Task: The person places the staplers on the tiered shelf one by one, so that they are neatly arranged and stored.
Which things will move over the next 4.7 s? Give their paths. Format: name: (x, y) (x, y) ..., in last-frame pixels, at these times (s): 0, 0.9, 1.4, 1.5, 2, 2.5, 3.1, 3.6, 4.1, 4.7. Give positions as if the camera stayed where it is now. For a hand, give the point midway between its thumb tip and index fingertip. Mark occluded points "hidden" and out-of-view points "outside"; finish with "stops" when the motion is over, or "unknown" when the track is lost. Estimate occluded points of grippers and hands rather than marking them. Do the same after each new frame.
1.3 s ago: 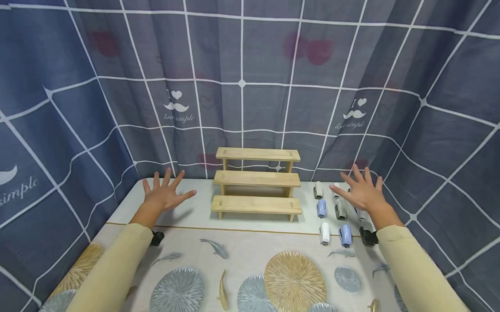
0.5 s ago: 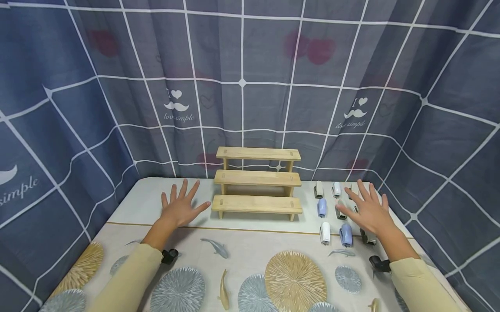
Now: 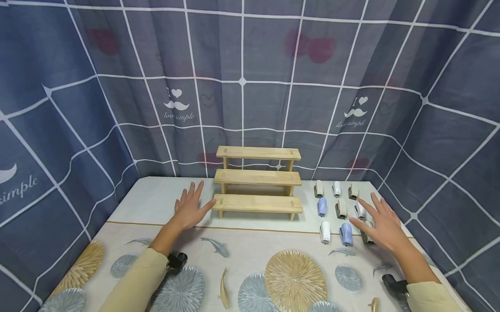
cream mini stapler: (367, 235) (367, 235) (368, 231) (368, 231) (368, 231) (368, 231) (366, 231) (363, 227) (355, 223) (335, 218)
left hand: (205, 192) (211, 194) (213, 198) stops
right hand: (357, 211) (364, 224) (366, 230) (366, 230) (367, 234) (369, 236) (367, 235) (362, 230) (356, 225) (335, 221)

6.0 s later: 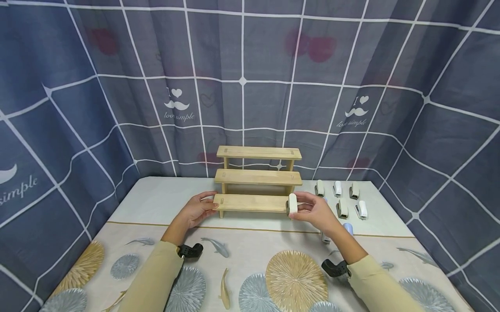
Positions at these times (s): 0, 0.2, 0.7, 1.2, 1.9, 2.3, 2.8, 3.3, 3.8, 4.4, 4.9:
cream mini stapler: (292, 205) (287, 202) (276, 195) (266, 186) (249, 168) (242, 157) (237, 146) stops
right hand: (290, 206) (285, 204) (273, 197) (263, 189) (245, 170) (238, 158) (233, 146) (233, 144) (233, 145) (240, 148) (259, 163)

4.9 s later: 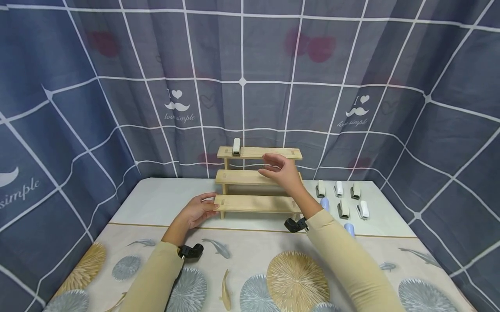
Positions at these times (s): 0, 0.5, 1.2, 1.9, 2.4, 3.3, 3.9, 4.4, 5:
right hand: (260, 163) (292, 187) (330, 208) (346, 221) (347, 228) (349, 236) (350, 239) (349, 238) (345, 228)

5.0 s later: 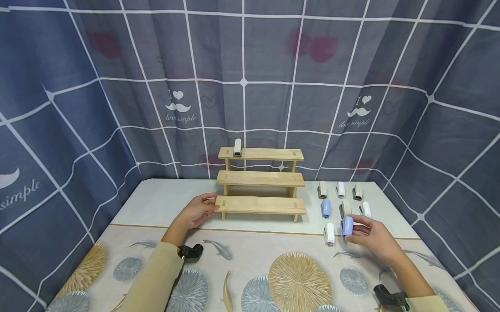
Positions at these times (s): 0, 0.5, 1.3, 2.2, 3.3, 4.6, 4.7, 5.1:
blue mini stapler: (347, 226) (335, 218) (305, 201) (283, 180) (265, 150) stops
right hand: (347, 229) (336, 221) (304, 203) (282, 181) (262, 151) stops

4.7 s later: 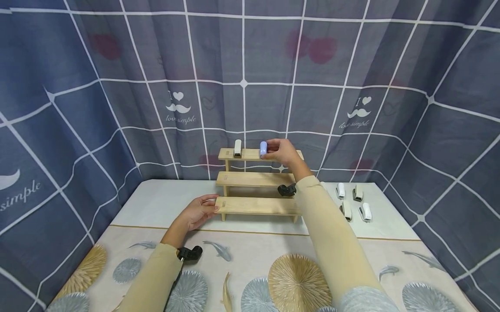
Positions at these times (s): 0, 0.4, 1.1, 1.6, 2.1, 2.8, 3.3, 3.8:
right hand: (262, 151) (264, 151) (277, 156) (290, 166) (308, 181) (330, 205) (326, 223) (330, 232)

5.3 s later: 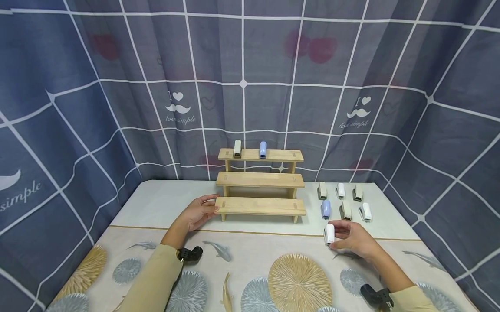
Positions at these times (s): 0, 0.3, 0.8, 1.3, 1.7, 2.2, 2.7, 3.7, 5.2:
white mini stapler: (329, 234) (327, 232) (321, 224) (316, 213) (311, 201) (302, 186) (296, 171) (286, 151) (284, 149)
right hand: (330, 239) (328, 237) (321, 226) (315, 216) (310, 203) (302, 187) (296, 173) (285, 152) (286, 151)

